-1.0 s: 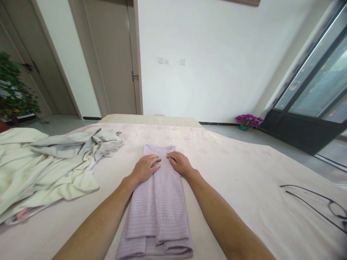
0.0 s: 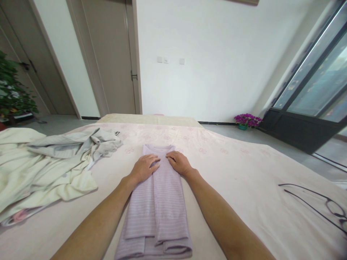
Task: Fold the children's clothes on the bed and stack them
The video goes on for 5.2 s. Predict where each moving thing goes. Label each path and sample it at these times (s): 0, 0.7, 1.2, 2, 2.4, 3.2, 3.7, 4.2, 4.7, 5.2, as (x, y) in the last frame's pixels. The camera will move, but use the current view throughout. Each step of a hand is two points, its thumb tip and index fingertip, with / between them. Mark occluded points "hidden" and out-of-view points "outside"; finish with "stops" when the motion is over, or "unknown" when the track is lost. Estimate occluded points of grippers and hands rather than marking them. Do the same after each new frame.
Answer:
left hand: (159, 165)/(161, 160) (159, 165)/(160, 158) (164, 174)/(169, 164) (149, 158)/(150, 151) (143, 150)/(143, 143) (144, 149)/(143, 143) (146, 148)/(144, 147) (146, 148)/(141, 145) (145, 195)/(152, 177) (120, 226)/(136, 219)
right hand: (169, 158)/(165, 158) (169, 158)/(165, 158) (169, 158)/(165, 156) (170, 157)/(168, 153) (170, 157)/(168, 153) (170, 157)/(167, 153) (170, 157)/(168, 152) (170, 157)/(168, 153) (169, 168)/(163, 163) (186, 212)/(170, 206)

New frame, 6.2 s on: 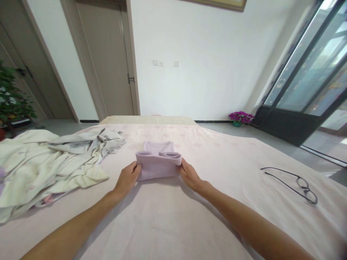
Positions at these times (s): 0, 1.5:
lilac striped children's shirt: (158, 163) (157, 177)
left hand: (142, 165)/(142, 171) (137, 193)/(145, 177)
right hand: (179, 168)/(173, 162) (181, 194)/(169, 182)

